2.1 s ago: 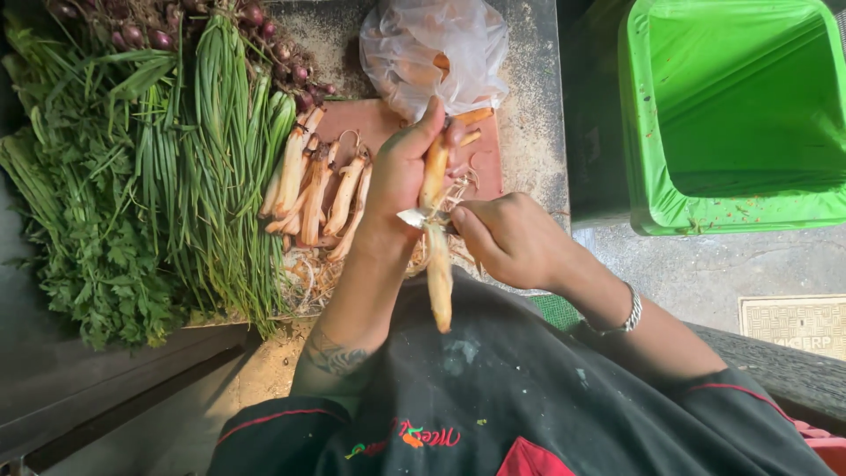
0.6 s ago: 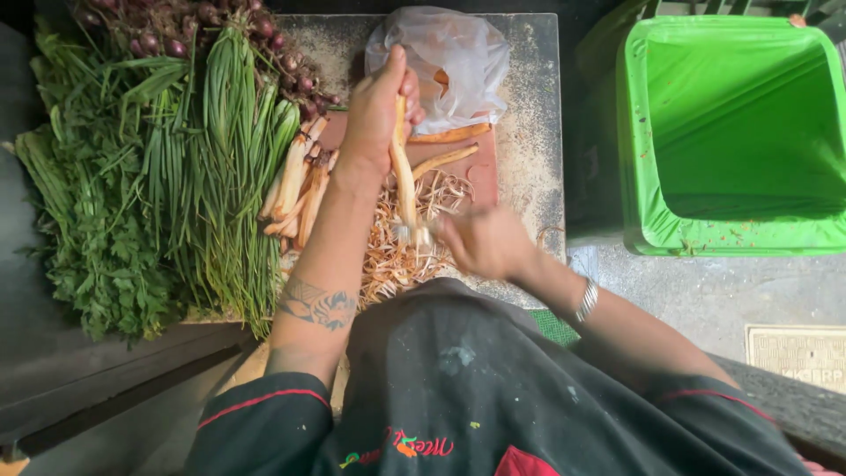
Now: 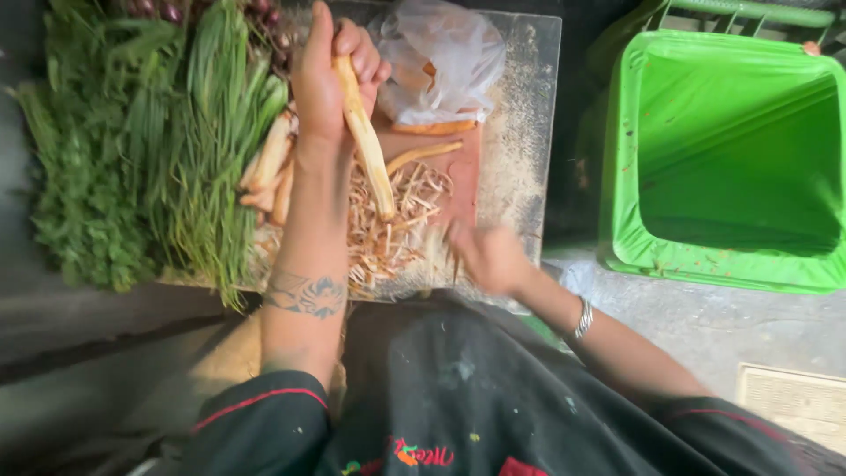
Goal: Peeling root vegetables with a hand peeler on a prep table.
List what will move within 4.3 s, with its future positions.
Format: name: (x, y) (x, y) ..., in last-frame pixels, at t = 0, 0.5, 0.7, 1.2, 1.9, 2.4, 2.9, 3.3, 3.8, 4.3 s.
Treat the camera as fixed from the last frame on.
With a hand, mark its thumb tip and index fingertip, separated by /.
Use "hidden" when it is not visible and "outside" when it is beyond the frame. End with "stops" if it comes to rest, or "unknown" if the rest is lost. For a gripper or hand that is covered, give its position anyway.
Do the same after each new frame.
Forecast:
metal hand peeler with black handle: (452, 254) (455, 250) (494, 155) (536, 151) (488, 197) (491, 185) (517, 202) (467, 196) (457, 230) (464, 168)
long tapered pale root: (364, 136) (373, 125) (422, 145) (482, 150) (457, 157) (473, 163) (429, 175) (453, 176) (444, 157) (450, 139)
left hand: (313, 3)/(342, 53) outside/(343, 22) (409, 9)/(432, 74) (487, 178)/(471, 133) (478, 168)/(463, 150) (485, 176)/(470, 155) (432, 135)/(446, 127) (448, 112)/(463, 139) (431, 83)/(448, 116) (458, 65)/(476, 81)
right hand: (456, 234)/(463, 250) (447, 259)/(460, 259) (503, 150)/(474, 164) (520, 143)/(505, 154) (501, 199)/(496, 207) (496, 204)/(502, 186) (527, 210)/(517, 193) (481, 200)/(479, 220) (474, 227)/(484, 236) (482, 173)/(482, 189)

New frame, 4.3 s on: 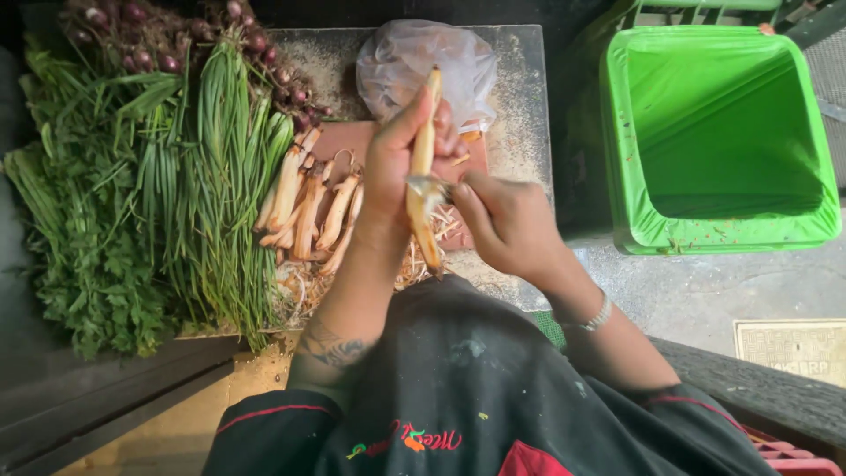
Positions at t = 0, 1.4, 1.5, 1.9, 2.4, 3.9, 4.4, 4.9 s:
metal hand peeler with black handle: (440, 189) (408, 196) (423, 248) (390, 263) (456, 214) (464, 191) (460, 204) (478, 234)
long tapered pale root: (422, 169) (386, 141) (376, 145) (329, 132) (318, 185) (312, 214) stops
thick orange-brown root: (449, 138) (449, 138) (449, 138) (449, 138) (449, 138) (400, 157) (427, 200) (410, 242)
left hand: (419, 93)/(438, 105) (351, 58)/(396, 74) (330, 58)/(373, 66) (279, 61)/(301, 61) (322, 130)/(324, 140) (403, 119)/(409, 121) (453, 185)/(443, 186) (432, 194)/(436, 198)
right hand: (458, 192)/(461, 207) (431, 183)/(450, 198) (431, 235)/(454, 242) (401, 249)/(426, 258) (459, 217)/(462, 221) (469, 183)/(477, 220) (458, 215)/(460, 211) (485, 248)/(477, 259)

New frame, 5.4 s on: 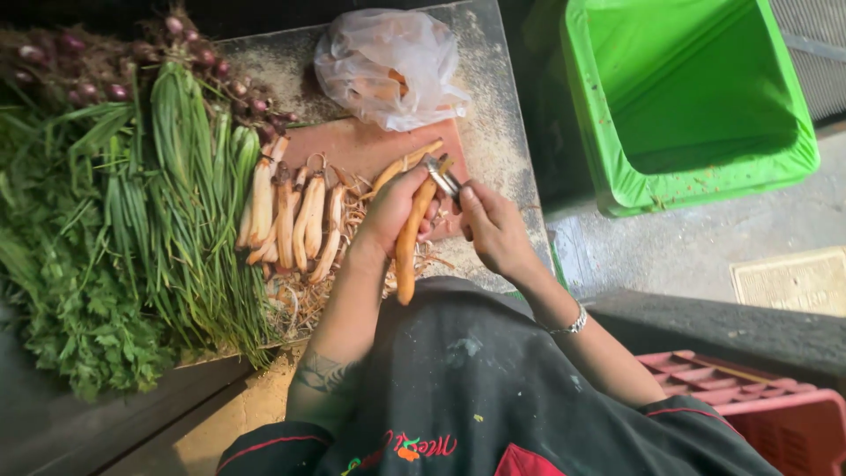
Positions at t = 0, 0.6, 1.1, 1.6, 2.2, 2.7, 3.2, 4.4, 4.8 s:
metal hand peeler with black handle: (447, 181) (430, 191) (416, 273) (413, 153) (395, 238) (421, 200) (389, 144) (387, 145) (401, 214)
thick orange-brown root: (410, 231) (417, 243) (382, 214) (399, 223) (370, 194) (374, 165) (392, 216) (387, 204) (390, 209)
left hand: (423, 166)/(438, 192) (413, 178)/(430, 194) (371, 149)/(388, 175) (382, 137)/(406, 155) (351, 125)/(365, 149) (314, 113)/(366, 111) (358, 115)/(385, 126) (351, 108)/(385, 124) (362, 122)/(385, 141)
right hand: (466, 192)/(460, 212) (449, 189)/(457, 205) (431, 270)/(443, 279) (432, 151)/(444, 169) (417, 236)/(419, 245) (398, 225)/(398, 209) (401, 136)/(423, 154) (401, 137)/(414, 159) (417, 214)/(434, 228)

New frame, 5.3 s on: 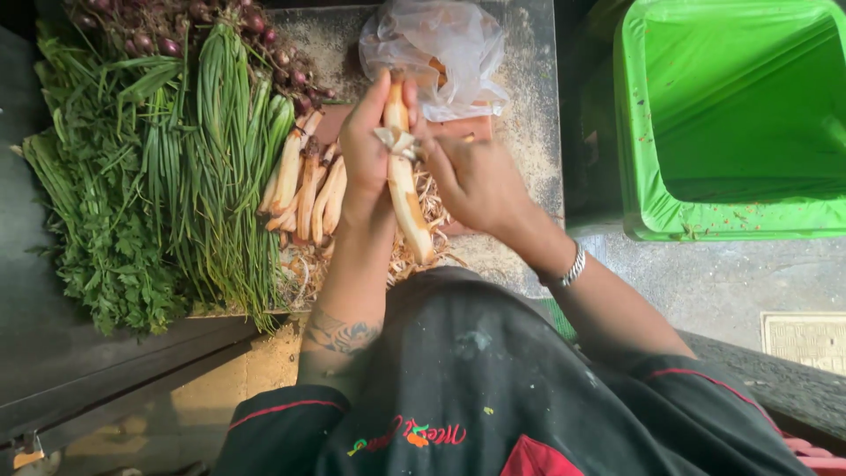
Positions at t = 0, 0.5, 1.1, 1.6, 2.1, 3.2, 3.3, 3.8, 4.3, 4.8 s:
metal hand peeler with black handle: (414, 148) (415, 256) (422, 137) (419, 130) (431, 118) (424, 124) (420, 144) (404, 276) (405, 161) (407, 162)
thick orange-brown root: (400, 172) (358, 134) (418, 186) (405, 166) (419, 190) (417, 180) (414, 172) (370, 124) (400, 168) (394, 160)
left hand: (377, 73)/(407, 96) (316, 48)/(352, 58) (386, 90)/(424, 110) (359, 75)/(402, 88) (404, 103)/(421, 115) (382, 82)/(419, 101) (379, 77)/(415, 104) (317, 50)/(351, 60) (355, 62)/(395, 104) (349, 45)/(392, 90)
right hand: (429, 157)/(442, 173) (430, 258)/(444, 271) (443, 135)/(452, 155) (447, 132)/(459, 154) (448, 116)/(450, 138) (438, 123)/(447, 148) (437, 147)/(448, 170) (419, 272)/(438, 274) (422, 162)/(437, 179) (422, 166)/(437, 185)

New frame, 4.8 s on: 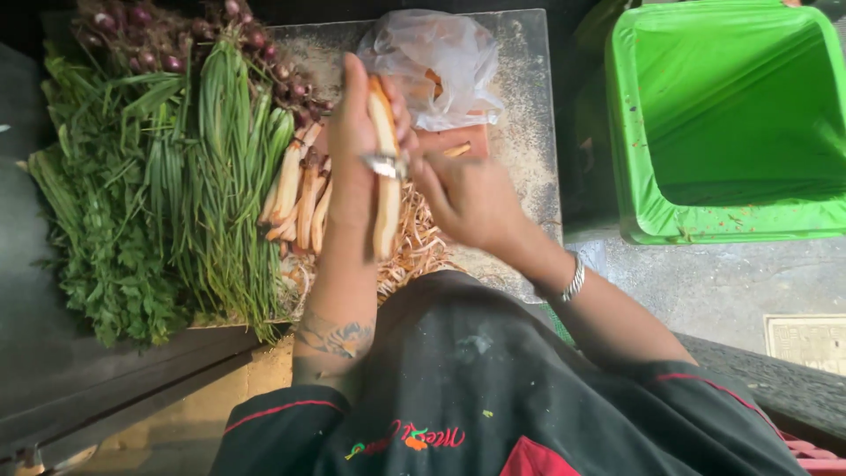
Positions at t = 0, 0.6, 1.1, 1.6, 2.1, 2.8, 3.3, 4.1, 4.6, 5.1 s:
metal hand peeler with black handle: (400, 169) (373, 304) (413, 214) (420, 116) (397, 263) (392, 297) (407, 183) (421, 128) (412, 155) (438, 231)
thick orange-brown root: (389, 168) (343, 148) (386, 143) (401, 193) (356, 147) (376, 158) (393, 172) (408, 185) (390, 166) (307, 176)
left hand: (342, 59)/(384, 100) (268, 71)/(318, 89) (343, 73)/(381, 98) (394, 98)/(414, 127) (328, 70)/(350, 99) (353, 78)/(367, 107) (380, 80)/(399, 110) (390, 87)/(407, 108) (350, 83)/(364, 113) (280, 101)/(295, 123)
right hand: (415, 173)/(431, 191) (400, 288)/(417, 291) (396, 234)/(412, 227) (442, 110)/(446, 127) (414, 262)/(421, 269) (413, 273)/(431, 277) (432, 190)/(431, 188) (436, 130)/(443, 146) (426, 168)/(434, 178) (437, 232)/(455, 237)

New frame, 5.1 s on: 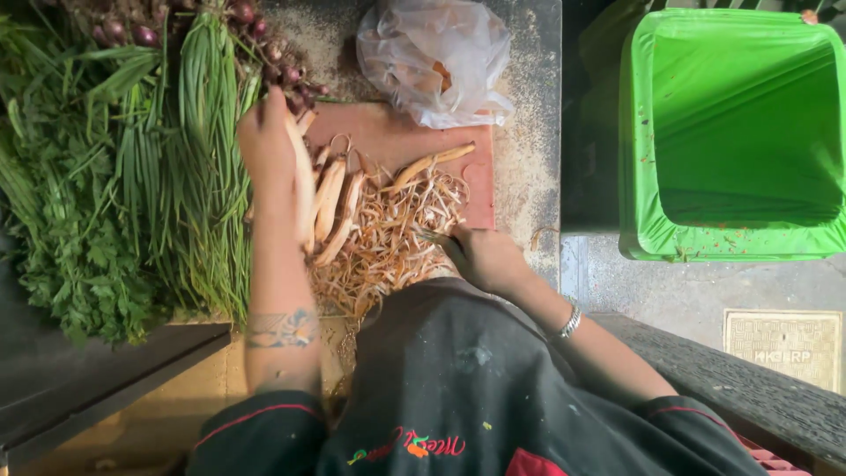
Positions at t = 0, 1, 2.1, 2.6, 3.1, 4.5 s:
metal hand peeler with black handle: (443, 241) (494, 157) (469, 145) (421, 295) (463, 128) (456, 140)
thick orange-brown root: (301, 172) (312, 189) stops
slender curved tan root: (427, 163) (418, 126) (453, 236) (401, 170) (439, 232) (443, 253)
left hand: (274, 90)/(290, 114) (428, 152)/(430, 132) (453, 130)/(471, 147) (374, 85)/(392, 104) (449, 108)/(462, 143) (442, 131)/(452, 144)
right hand: (443, 243)/(459, 247) (467, 172)/(490, 158) (491, 152)/(491, 167) (436, 308)/(449, 308) (485, 125)/(484, 147) (483, 131)/(477, 153)

